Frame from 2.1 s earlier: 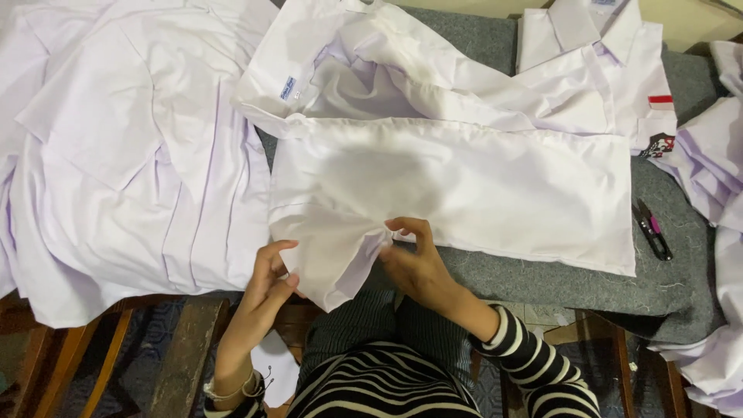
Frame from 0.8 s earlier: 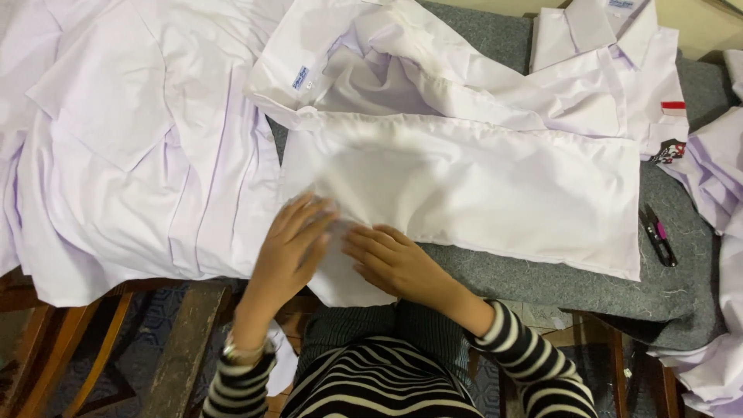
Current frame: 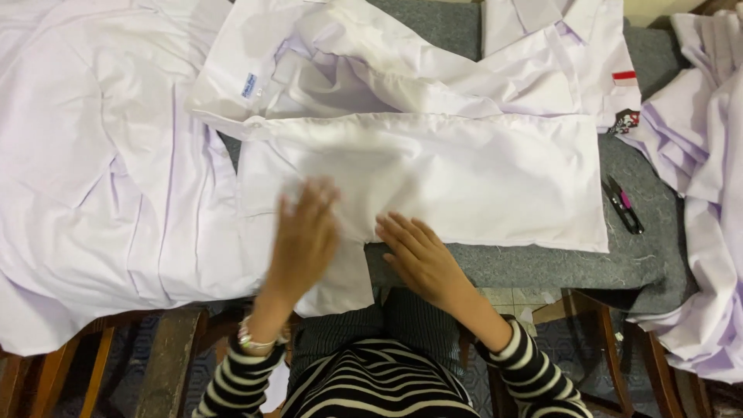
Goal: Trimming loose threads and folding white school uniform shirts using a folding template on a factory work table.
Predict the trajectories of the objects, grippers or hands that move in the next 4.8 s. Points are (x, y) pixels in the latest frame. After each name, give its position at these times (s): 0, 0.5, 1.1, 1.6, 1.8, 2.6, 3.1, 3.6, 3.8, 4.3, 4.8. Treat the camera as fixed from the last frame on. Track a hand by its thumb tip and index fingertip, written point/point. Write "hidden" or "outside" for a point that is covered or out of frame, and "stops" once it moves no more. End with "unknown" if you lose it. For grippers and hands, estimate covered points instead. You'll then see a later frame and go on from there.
white short-sleeved uniform shirt: (395, 134) (397, 131) (400, 133) stops
left hand: (334, 224)/(342, 196) (368, 229)/(363, 193) (382, 232)/(387, 202) (416, 229)/(420, 204) stops
right hand: (383, 255)/(373, 230) (463, 255)/(473, 219) (529, 252)/(531, 256) (523, 249)/(523, 251) (593, 257)/(590, 259) (587, 251)/(584, 252) (628, 249)/(644, 244) (562, 247)/(560, 245) (559, 248)/(557, 247) (619, 246)/(618, 246) (542, 250)/(541, 246)

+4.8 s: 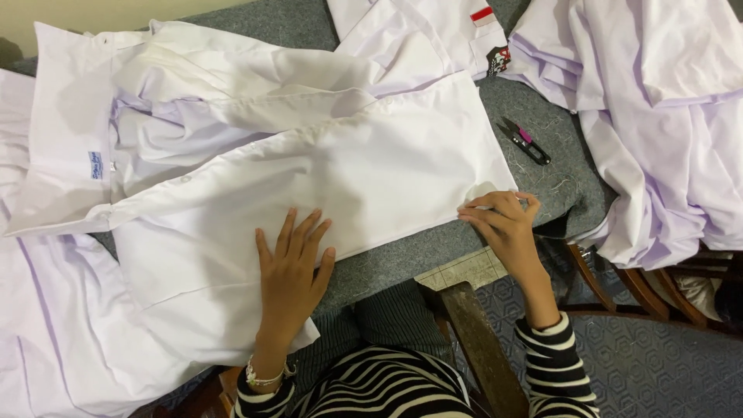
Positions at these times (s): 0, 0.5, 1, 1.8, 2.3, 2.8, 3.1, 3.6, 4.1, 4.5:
black and pink thread snips: (525, 142) (525, 142) (525, 142) (525, 142) (525, 142) (525, 142) (519, 140) (524, 152) (512, 189) (505, 221)
left hand: (331, 249)/(329, 223) (332, 248)/(329, 223) (332, 249)/(330, 224) (333, 248)/(331, 223) (333, 249)/(330, 223) (333, 251)/(332, 226) (389, 260)/(395, 247) (452, 219)/(442, 212) (455, 213)/(447, 208) (450, 220)/(447, 210)
right hand: (462, 217)/(459, 214) (481, 207)/(481, 210) (461, 224)/(464, 217) (449, 215)/(455, 215) (460, 215)/(464, 219) (493, 202)/(488, 206) (514, 163)/(528, 140) (532, 158)/(530, 143) (509, 196)/(511, 177) (475, 231)/(495, 208)

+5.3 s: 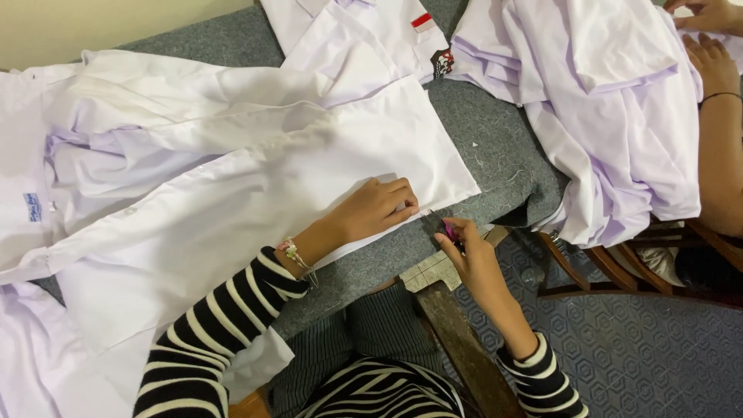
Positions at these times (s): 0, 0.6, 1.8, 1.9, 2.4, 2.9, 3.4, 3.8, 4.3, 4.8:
white short-sleeved uniform shirt: (236, 172) (236, 172) (233, 172) (236, 172) (236, 172) (239, 169) (248, 180) (239, 184) (256, 209) (256, 215)
black and pink thread snips: (450, 232) (434, 229) (491, 165) (488, 164) stops
left hand: (414, 209)/(411, 208) (413, 206)/(409, 207) (444, 241)/(441, 227) (444, 247)/(451, 224) (438, 216)/(438, 176) (426, 332)/(448, 310) (161, 298)/(134, 277) (106, 346)/(79, 345) outside/(83, 404) outside
right hand: (435, 237)/(445, 219) (426, 234)/(436, 231) (477, 170)/(491, 159) (474, 167)/(488, 156) (469, 206)/(477, 183) (444, 209)/(452, 178) (481, 212)/(455, 191) (485, 195)/(458, 187) (476, 231)/(490, 214) (468, 154)/(455, 141)

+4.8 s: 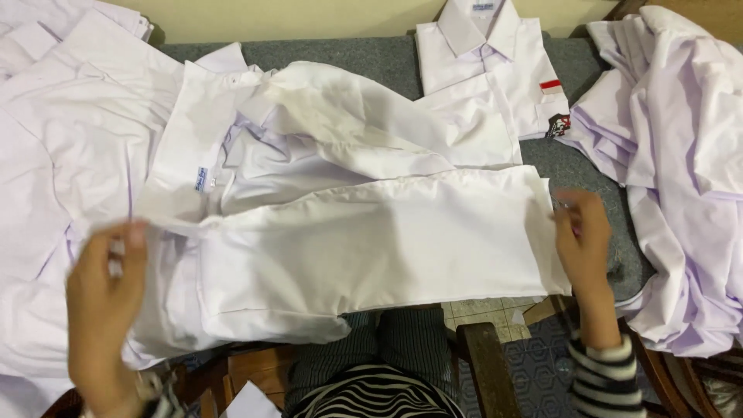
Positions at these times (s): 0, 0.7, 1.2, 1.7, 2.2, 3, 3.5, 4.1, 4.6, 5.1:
white short-sleeved uniform shirt: (366, 200) (363, 194) (368, 191) (367, 196) (374, 220) (377, 212) (370, 202) (374, 206) (368, 201) (369, 210)
left hand: (138, 234)/(142, 229) (224, 101)/(216, 66) (233, 107)/(188, 69) (117, 115)/(133, 110) (175, 145)/(190, 147) (244, 47)/(245, 64) (243, 5)/(232, 26) (259, 57)/(255, 48) (270, 45)/(272, 24) (252, 52)/(234, 63)
right hand: (564, 211)/(556, 196) (526, 71)/(530, 70) (563, 68)/(565, 58) (577, 112)/(574, 107) (585, 183)/(542, 174) (545, 117)/(558, 140) (549, 117)/(552, 130) (529, 114)/(549, 88) (337, 14)/(322, 35) (337, 31)/(332, 31)

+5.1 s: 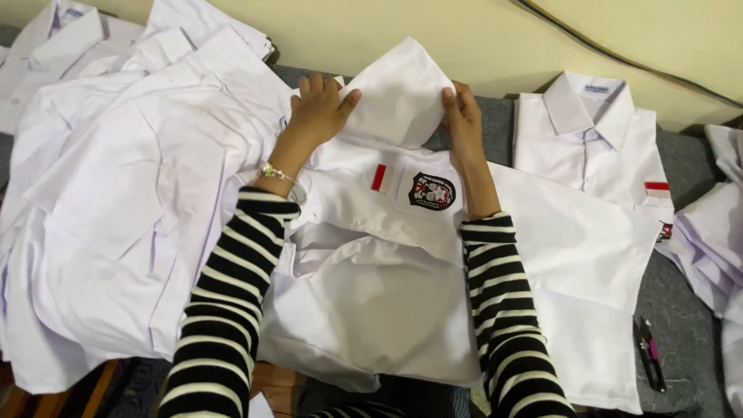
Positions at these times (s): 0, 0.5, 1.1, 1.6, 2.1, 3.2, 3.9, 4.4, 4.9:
left hand: (357, 91)/(335, 95) (398, 60)/(377, 73) (396, 59)/(383, 62) (405, 46)/(399, 57) (402, 37)/(394, 51) (378, 44)/(388, 34) (318, 63)/(337, 57) (317, 62)/(338, 63) (353, 66)/(359, 77)
right hand: (446, 89)/(439, 85) (436, 100)/(434, 93) (433, 110)/(440, 102) (434, 103)/(438, 94) (439, 100)/(446, 91) (391, 135)/(376, 116) (365, 136)/(367, 112) (363, 107)/(368, 89) (380, 94)/(384, 79)

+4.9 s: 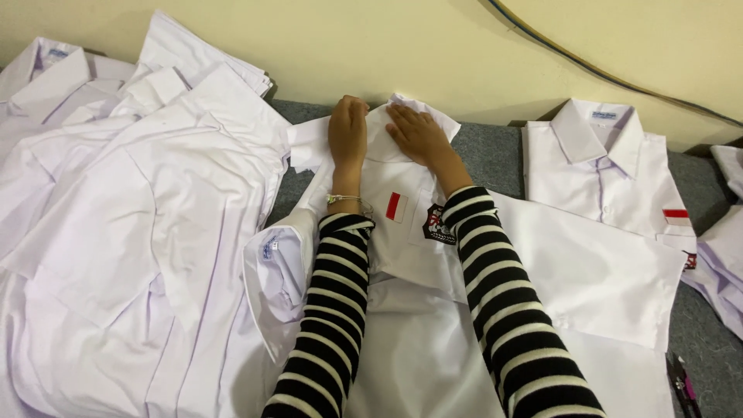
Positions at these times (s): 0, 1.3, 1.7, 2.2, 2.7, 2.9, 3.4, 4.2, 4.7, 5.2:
white short-sleeved uniform shirt: (441, 297) (442, 299) (444, 293) (450, 297) (445, 294) (441, 291) (446, 291) (448, 281) (450, 277) (448, 274)
left hand: (360, 101)/(365, 111) (341, 99)/(355, 109) (344, 98)/(357, 108) (358, 98)/(366, 108) (478, 167)/(474, 165) (489, 183)/(475, 182) (492, 181)/(472, 180) (472, 163)/(464, 160) (460, 154)/(460, 162) (466, 154)/(452, 164)
right hand: (386, 126)/(388, 110) (397, 128)/(394, 111) (409, 120)/(404, 112) (448, 242)/(443, 210) (593, 215)/(602, 196) (678, 229)/(698, 241) (670, 238)/(661, 246) (702, 196)/(695, 199) (692, 184)/(685, 177) (684, 162)/(683, 200)

